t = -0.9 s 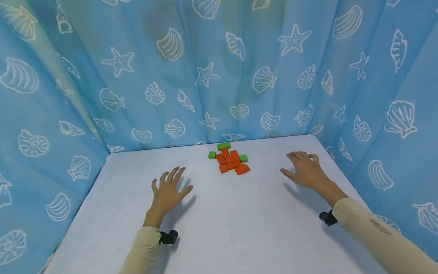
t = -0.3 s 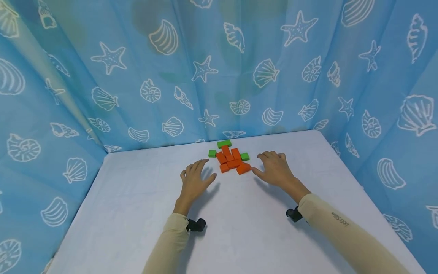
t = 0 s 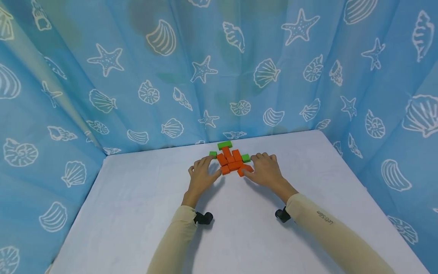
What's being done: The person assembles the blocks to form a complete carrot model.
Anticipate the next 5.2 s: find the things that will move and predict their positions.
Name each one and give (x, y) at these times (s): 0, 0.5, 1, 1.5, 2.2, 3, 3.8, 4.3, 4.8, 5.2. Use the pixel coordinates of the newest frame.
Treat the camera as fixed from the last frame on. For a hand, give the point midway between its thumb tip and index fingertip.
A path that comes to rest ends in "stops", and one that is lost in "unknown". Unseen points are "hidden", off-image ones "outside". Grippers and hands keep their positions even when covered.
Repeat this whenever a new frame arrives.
orange rectangular block: (222, 160) (222, 160) (223, 160) (213, 162) (202, 185) (224, 199) stops
orange rectangular block: (235, 165) (235, 165) (235, 165) (233, 165) (234, 165) (234, 174) (236, 196) (232, 196) stops
left hand: (221, 162) (225, 158) (226, 159) (216, 160) (205, 181) (226, 197) stops
right hand: (249, 164) (243, 166) (242, 165) (237, 164) (237, 164) (236, 173) (238, 195) (235, 196) (235, 188) (238, 158)

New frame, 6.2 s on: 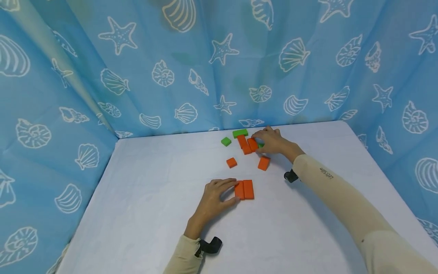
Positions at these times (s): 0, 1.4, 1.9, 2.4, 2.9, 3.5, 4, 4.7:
orange rectangular block: (253, 145) (259, 158) (259, 173) (258, 185) (259, 188) stops
right hand: (255, 145) (261, 158) (262, 173) (262, 184) (262, 187) (261, 188) (260, 179) (252, 148)

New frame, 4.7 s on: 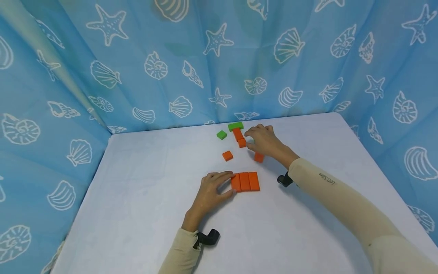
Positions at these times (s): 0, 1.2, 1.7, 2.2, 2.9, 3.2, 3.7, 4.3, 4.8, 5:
small orange square block: (242, 143) (245, 163) (247, 181) (243, 193) stops
small orange square block: (228, 155) (228, 155) (228, 155) (228, 155) (228, 155) (228, 155) (228, 155) (227, 155) (233, 155) (238, 161)
right hand: (248, 141) (249, 165) (250, 182) (248, 193) (248, 195) (245, 182) (234, 155) (230, 154) (237, 156) (241, 161)

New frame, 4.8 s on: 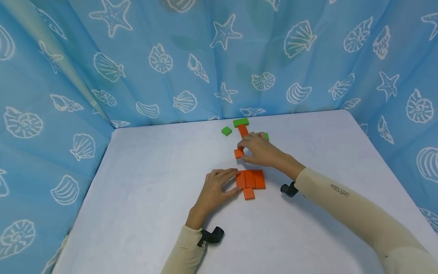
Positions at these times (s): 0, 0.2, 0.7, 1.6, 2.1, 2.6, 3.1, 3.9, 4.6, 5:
small orange square block: (239, 153) (243, 159) (256, 177) (258, 192) stops
right hand: (242, 154) (247, 159) (258, 178) (262, 191) (261, 186) (266, 152) (269, 153) (265, 145) (249, 135) (255, 138)

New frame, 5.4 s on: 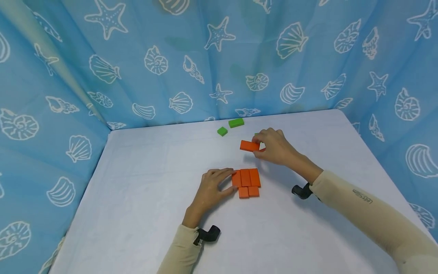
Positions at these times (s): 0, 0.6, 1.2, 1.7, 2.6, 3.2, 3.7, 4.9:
orange rectangular block: (250, 146) (251, 162) (252, 182) (250, 196) (250, 200) stops
orange triangular block: (265, 152) (265, 152) (265, 152) (265, 152) (265, 152) (266, 152) (267, 162) (255, 203)
right hand: (255, 149) (257, 164) (257, 182) (257, 195) (262, 169) (269, 152) (269, 163) (258, 204)

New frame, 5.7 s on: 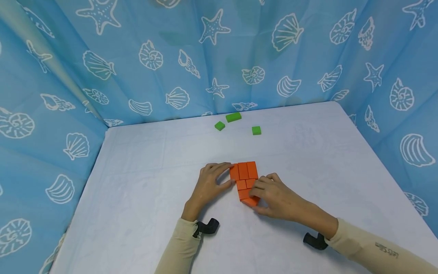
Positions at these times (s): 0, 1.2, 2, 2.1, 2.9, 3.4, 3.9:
green rectangular block: (233, 116) (232, 118) (237, 140) (238, 143) (241, 159) stops
small green square block: (220, 126) (220, 126) (220, 126) (220, 126) (220, 126) (219, 126) (220, 137)
right hand: (254, 201) (237, 119) (241, 139) (242, 143) (243, 146) (223, 124) (225, 136)

